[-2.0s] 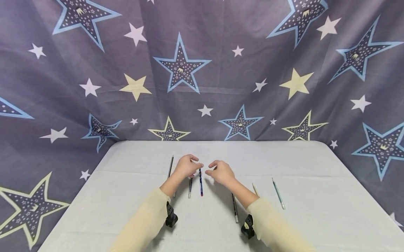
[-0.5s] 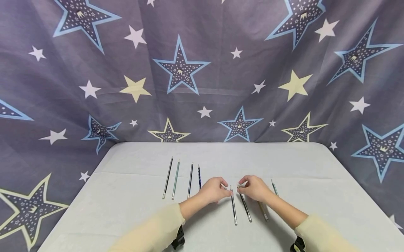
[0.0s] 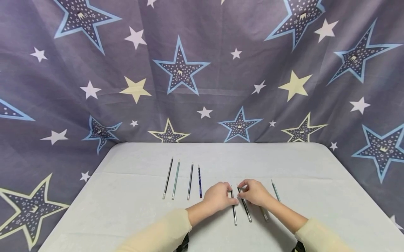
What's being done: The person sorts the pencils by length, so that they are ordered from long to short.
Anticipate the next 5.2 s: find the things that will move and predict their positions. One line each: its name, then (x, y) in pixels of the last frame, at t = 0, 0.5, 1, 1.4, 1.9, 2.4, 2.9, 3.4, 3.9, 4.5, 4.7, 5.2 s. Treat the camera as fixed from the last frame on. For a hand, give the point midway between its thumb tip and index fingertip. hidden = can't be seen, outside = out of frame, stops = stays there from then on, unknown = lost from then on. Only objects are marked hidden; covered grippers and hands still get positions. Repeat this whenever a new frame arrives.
black pencil with silver end: (234, 206) (228, 202) (227, 201) (224, 198) (222, 196) (221, 195) (220, 193) (218, 188) (215, 184) (212, 180) stops
dark striped pencil: (244, 203) (244, 202) (245, 201) (243, 197) (239, 195) (238, 195) (237, 196) (236, 197) stops
left hand: (230, 196) (226, 193) (226, 192) (223, 189) (219, 185) (217, 185) (217, 183) (214, 178) (212, 175) (208, 171) stops
right hand: (234, 190) (234, 191) (237, 192) (234, 189) (232, 185) (230, 186) (229, 186) (228, 187) stops

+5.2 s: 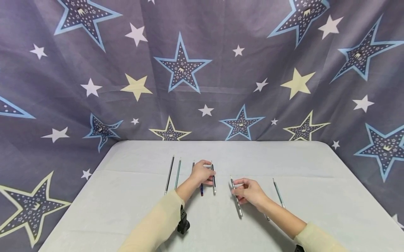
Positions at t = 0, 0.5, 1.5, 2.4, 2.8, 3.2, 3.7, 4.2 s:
dark striped pencil: (236, 197) (236, 198) (238, 191) (239, 186) (235, 184) (232, 183) (228, 182) (226, 180)
right hand: (228, 187) (228, 188) (229, 181) (231, 175) (228, 173) (226, 173) (222, 173) (219, 171)

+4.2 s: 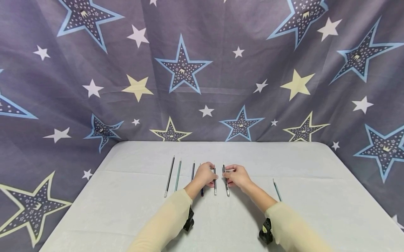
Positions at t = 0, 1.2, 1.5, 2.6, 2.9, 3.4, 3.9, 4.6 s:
left hand: (212, 172) (212, 172) (212, 172) (212, 171) (216, 169) (232, 177) (248, 189) (255, 196)
right hand: (219, 171) (219, 172) (219, 172) (219, 172) (224, 170) (242, 169) (261, 175) (270, 184)

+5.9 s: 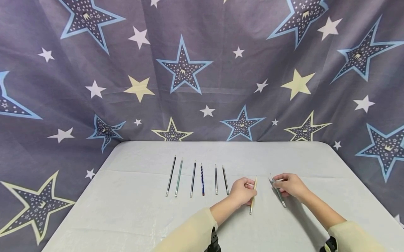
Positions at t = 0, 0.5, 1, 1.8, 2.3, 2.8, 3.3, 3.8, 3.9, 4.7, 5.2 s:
tan wooden pencil: (253, 196) (251, 194) (252, 193) (247, 186) (243, 181) (238, 178) stops
teal pencil: (278, 191) (272, 189) (273, 190) (272, 190) (270, 190) (267, 188) (264, 187) (262, 184) (261, 183) (257, 179) (256, 180)
left hand: (252, 189) (248, 186) (248, 185) (242, 178) (239, 173) (234, 171) stops
right hand: (269, 182) (264, 180) (263, 181) (262, 179) (261, 180) (258, 179) (257, 178) (256, 176) (255, 176) (251, 172) (249, 171)

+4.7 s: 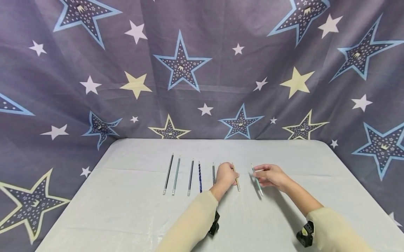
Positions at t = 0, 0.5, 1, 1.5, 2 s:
teal pencil: (257, 179) (255, 179) (251, 178) (248, 176) (246, 174)
right hand: (249, 171) (247, 170) (244, 170) (240, 168) (239, 166)

